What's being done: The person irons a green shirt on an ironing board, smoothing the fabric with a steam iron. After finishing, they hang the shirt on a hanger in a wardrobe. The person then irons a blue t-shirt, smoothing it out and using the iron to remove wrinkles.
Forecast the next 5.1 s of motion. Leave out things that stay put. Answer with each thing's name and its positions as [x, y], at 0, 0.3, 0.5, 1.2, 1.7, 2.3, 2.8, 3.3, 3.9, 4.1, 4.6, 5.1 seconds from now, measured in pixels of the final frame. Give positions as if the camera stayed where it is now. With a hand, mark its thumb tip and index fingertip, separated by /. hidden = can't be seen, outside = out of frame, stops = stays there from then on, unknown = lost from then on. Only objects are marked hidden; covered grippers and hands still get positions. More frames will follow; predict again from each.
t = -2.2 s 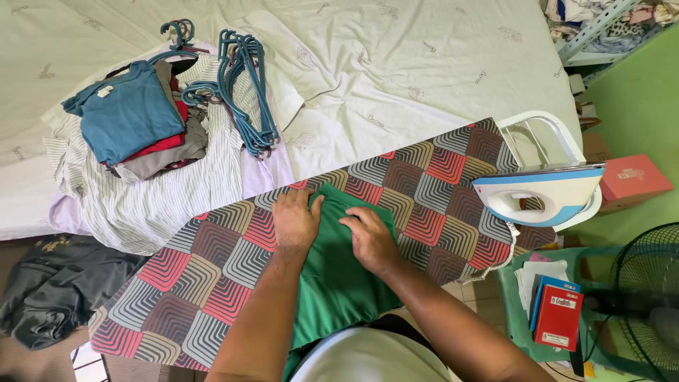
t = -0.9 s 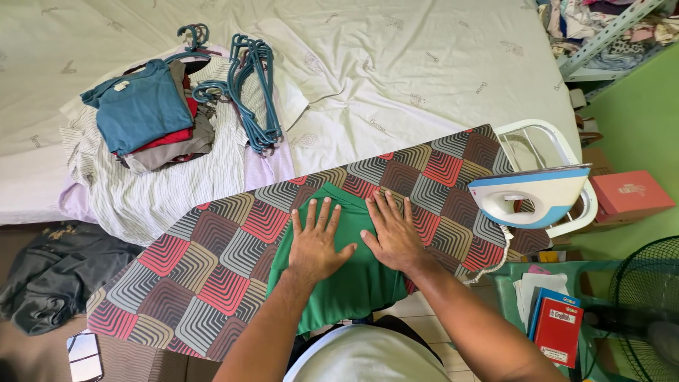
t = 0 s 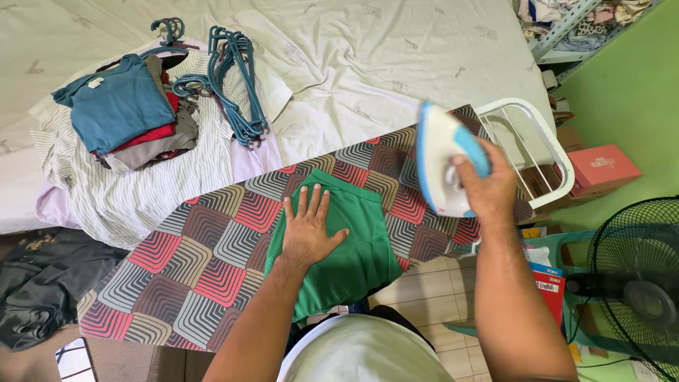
blue and white steam iron: [450, 161] [391, 215] [397, 214] [382, 206] [377, 210] [369, 201] [353, 192] [366, 192] [354, 199] [367, 206] [355, 206] [368, 210]
left hand: [345, 233]/[323, 192] [344, 233]/[319, 191] [344, 234]/[317, 192] [343, 240]/[309, 192] [320, 225]/[304, 198] [319, 221]/[301, 195] [320, 222]/[300, 195] [292, 213]/[284, 208] [286, 209]/[277, 217] stops
right hand: [457, 163]/[468, 151] [370, 205]/[380, 190] [372, 207]/[379, 195] [353, 200]/[354, 181] [350, 202]/[346, 183] [339, 195]/[336, 175] [323, 184]/[326, 170] [335, 191]/[330, 172] [326, 201]/[318, 182] [338, 211]/[327, 192] [327, 206]/[320, 185] [349, 227]/[330, 209]

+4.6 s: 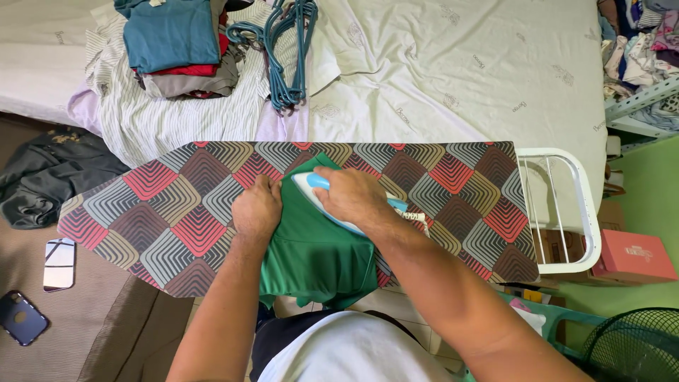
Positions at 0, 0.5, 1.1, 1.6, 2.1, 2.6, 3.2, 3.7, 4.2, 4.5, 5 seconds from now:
green shirt: [317, 236] [317, 234] [315, 232] [314, 234] [304, 238] [296, 239] [302, 236] [300, 238] [297, 240] stops
blue and white steam iron: [344, 202] [356, 210] [372, 214] [381, 214] [337, 203] [332, 198] [338, 202] [315, 205] [308, 213] [331, 213] [306, 210]
left hand: [279, 181]/[269, 187] [280, 183]/[269, 188] [277, 181]/[265, 187] [277, 180]/[266, 187] [268, 194]/[256, 196] [245, 209]/[236, 218] [249, 208]/[241, 216] [246, 206]/[241, 214] [247, 211]/[241, 214] [248, 211]/[242, 215] [244, 224]/[235, 224]
right hand: [317, 191]/[319, 169] [331, 220]/[321, 196] [350, 229]/[337, 205] [361, 229]/[346, 205] [307, 198]/[306, 174] [304, 193]/[302, 169] [311, 210]/[301, 185] [287, 209]/[280, 185] [286, 231]/[270, 208] [309, 232]/[292, 207] [279, 222]/[268, 197]

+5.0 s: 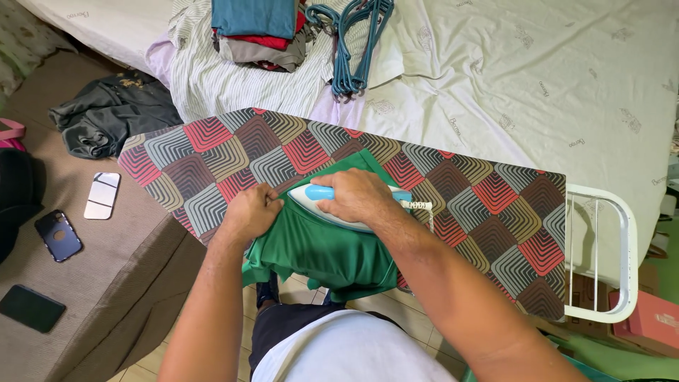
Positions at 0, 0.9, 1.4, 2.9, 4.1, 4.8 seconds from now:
green shirt: [324, 233] [331, 235] [331, 235] [336, 233] [344, 233] [343, 232]
blue and white steam iron: [348, 203] [346, 201] [344, 201] [376, 208] [383, 209] [389, 217]
left hand: [284, 202]/[274, 200] [281, 197]/[275, 201] [281, 199]/[275, 202] [318, 182]/[308, 181] [314, 178]/[308, 179] [312, 178]/[306, 180]
right hand: [321, 208]/[315, 182] [311, 197]/[316, 179] [307, 195]/[313, 179] [343, 196]/[351, 178] [348, 195]/[356, 177] [354, 210]/[360, 190]

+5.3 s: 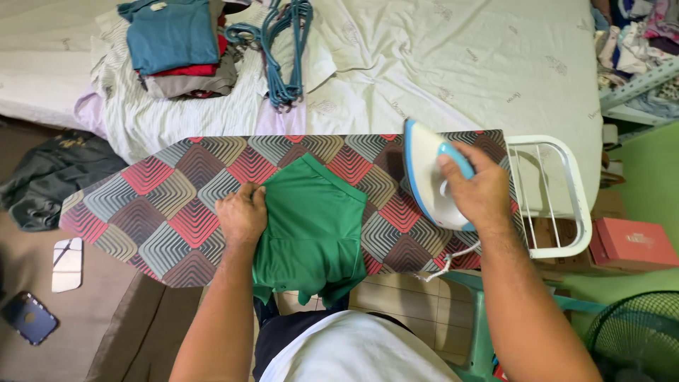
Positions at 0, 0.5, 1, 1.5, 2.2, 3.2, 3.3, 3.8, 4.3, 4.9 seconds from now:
green shirt: [310, 228] [313, 243] [324, 263] [285, 285] [266, 333] [204, 325] [206, 321] [195, 326] [74, 302] [249, 243]
blue and white steam iron: [439, 175] [454, 192] [448, 196] stops
left hand: [262, 188]/[258, 191] [279, 200]/[280, 203] [301, 219]/[303, 223] [324, 287]/[324, 280] [254, 317]/[259, 269] [160, 279]/[163, 271] [153, 275]/[157, 265] [139, 247]/[145, 242] [11, 184]/[15, 171] [288, 163]/[286, 155]
right hand: [440, 160]/[449, 148] [450, 210]/[471, 197] [459, 235]/[468, 227] [304, 236]/[303, 254] [307, 292]/[280, 299] [266, 323]/[266, 291] [270, 306]/[270, 289] [244, 288]/[254, 272] [149, 281]/[156, 275] [350, 213]/[356, 218]

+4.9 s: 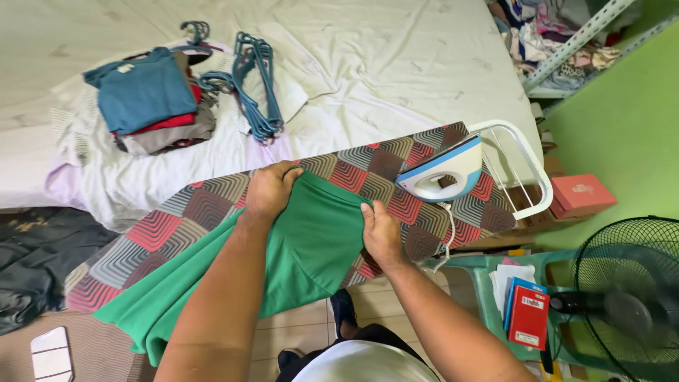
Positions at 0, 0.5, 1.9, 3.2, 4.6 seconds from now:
green shirt: [276, 255] [291, 245] [274, 251] [272, 252] [267, 251]
blue and white steam iron: [443, 173] [443, 173] [443, 173] [400, 151] [349, 231]
left hand: [300, 169]/[295, 163] [303, 170]/[291, 166] [326, 207]/[303, 183] [296, 201]/[286, 177] [269, 203]/[271, 168]
right hand: [364, 205]/[369, 209] [357, 196]/[370, 184] [333, 267]/[348, 199] [409, 160]/[418, 152] [325, 234]/[325, 218]

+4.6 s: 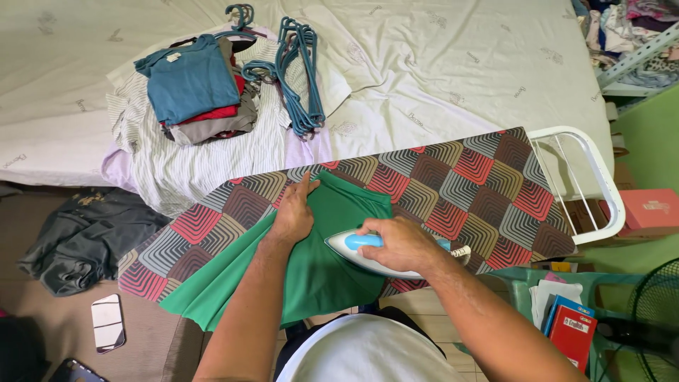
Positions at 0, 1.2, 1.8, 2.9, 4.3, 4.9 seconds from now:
blue and white steam iron: [384, 253] [384, 246] [407, 233] [387, 232] [390, 274] [373, 254]
left hand: [303, 207]/[306, 171] [306, 205]/[303, 172] [354, 252]/[327, 192] [337, 260]/[311, 193] [304, 207]/[300, 181] [303, 202]/[296, 180]
right hand: [359, 252]/[359, 233] [358, 250]/[344, 227] [386, 221]/[382, 198] [369, 220]/[364, 198] [366, 275]/[354, 248] [346, 255]/[337, 230]

